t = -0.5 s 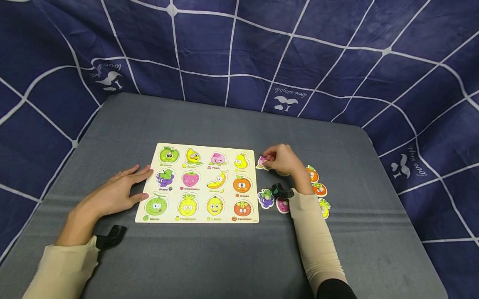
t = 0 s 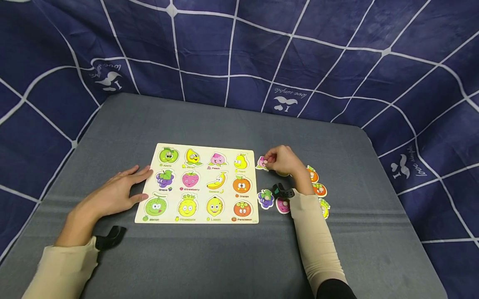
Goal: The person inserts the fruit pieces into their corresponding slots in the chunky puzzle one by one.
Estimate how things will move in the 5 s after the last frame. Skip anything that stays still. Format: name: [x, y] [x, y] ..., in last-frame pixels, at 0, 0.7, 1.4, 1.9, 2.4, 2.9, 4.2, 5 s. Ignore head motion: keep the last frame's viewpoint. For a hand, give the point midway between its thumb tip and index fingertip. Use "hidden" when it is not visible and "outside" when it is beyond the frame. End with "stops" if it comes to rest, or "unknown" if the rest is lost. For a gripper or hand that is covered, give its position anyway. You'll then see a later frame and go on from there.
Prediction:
pink peach puzzle piece: [263, 163] [263, 162] [256, 161] [249, 161] [236, 160] [229, 160] [217, 159] [217, 158]
right hand: [263, 164] [264, 163] [257, 162] [249, 163] [236, 161] [227, 162] [215, 160] [215, 160]

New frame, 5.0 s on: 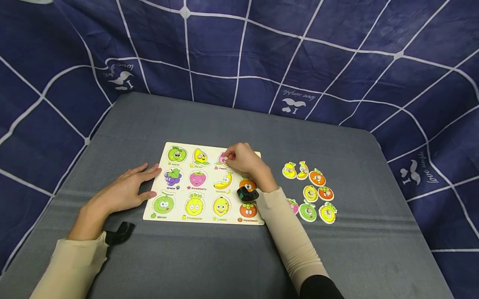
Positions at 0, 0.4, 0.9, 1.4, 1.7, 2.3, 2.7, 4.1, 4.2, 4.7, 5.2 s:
right hand: [223, 160] [224, 160] [233, 160] [246, 160] [253, 159] [266, 161] [273, 162] [289, 170] stops

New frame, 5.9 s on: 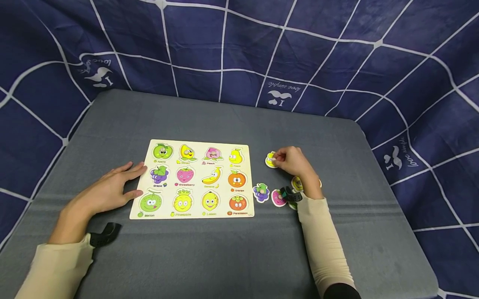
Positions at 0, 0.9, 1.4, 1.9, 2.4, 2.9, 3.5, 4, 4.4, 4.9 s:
yellow pear puzzle piece: [272, 159] [260, 157] [253, 156] [242, 156] [236, 156] stops
right hand: [272, 162] [260, 158] [252, 157] [241, 157] [236, 158] stops

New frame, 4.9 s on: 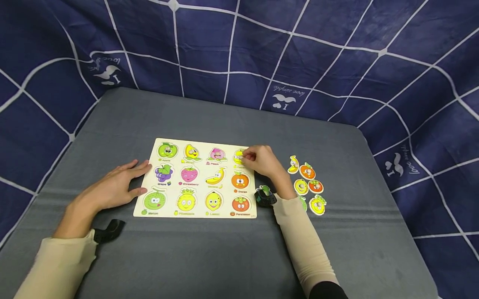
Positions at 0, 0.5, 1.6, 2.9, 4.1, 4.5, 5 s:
purple grape puzzle piece: [263, 196] [263, 196] [263, 196] [263, 194] [261, 190] [252, 188] [240, 186]
right hand: [240, 159] [247, 164] [261, 184] [262, 197] [260, 193] [251, 190] [239, 188]

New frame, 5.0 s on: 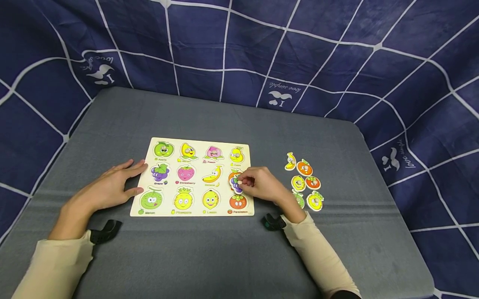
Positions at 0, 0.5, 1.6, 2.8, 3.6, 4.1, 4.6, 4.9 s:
purple grape puzzle piece: [237, 184] [222, 186] [200, 183] [176, 179] [169, 175] [159, 174] stops
right hand: [236, 186] [221, 187] [198, 185] [174, 179] [166, 174] [158, 173] [155, 173] [153, 173]

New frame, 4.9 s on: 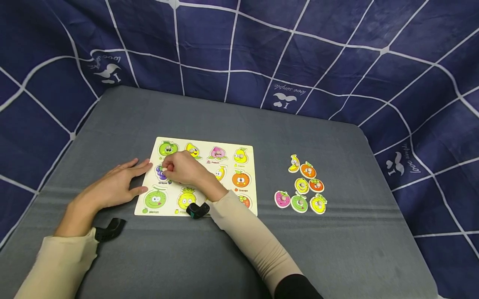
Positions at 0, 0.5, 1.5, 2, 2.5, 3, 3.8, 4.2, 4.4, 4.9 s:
right hand: [158, 172] [159, 172] [176, 175] [188, 175] [207, 175] [219, 178] [239, 183] [250, 185] [256, 188] [265, 191]

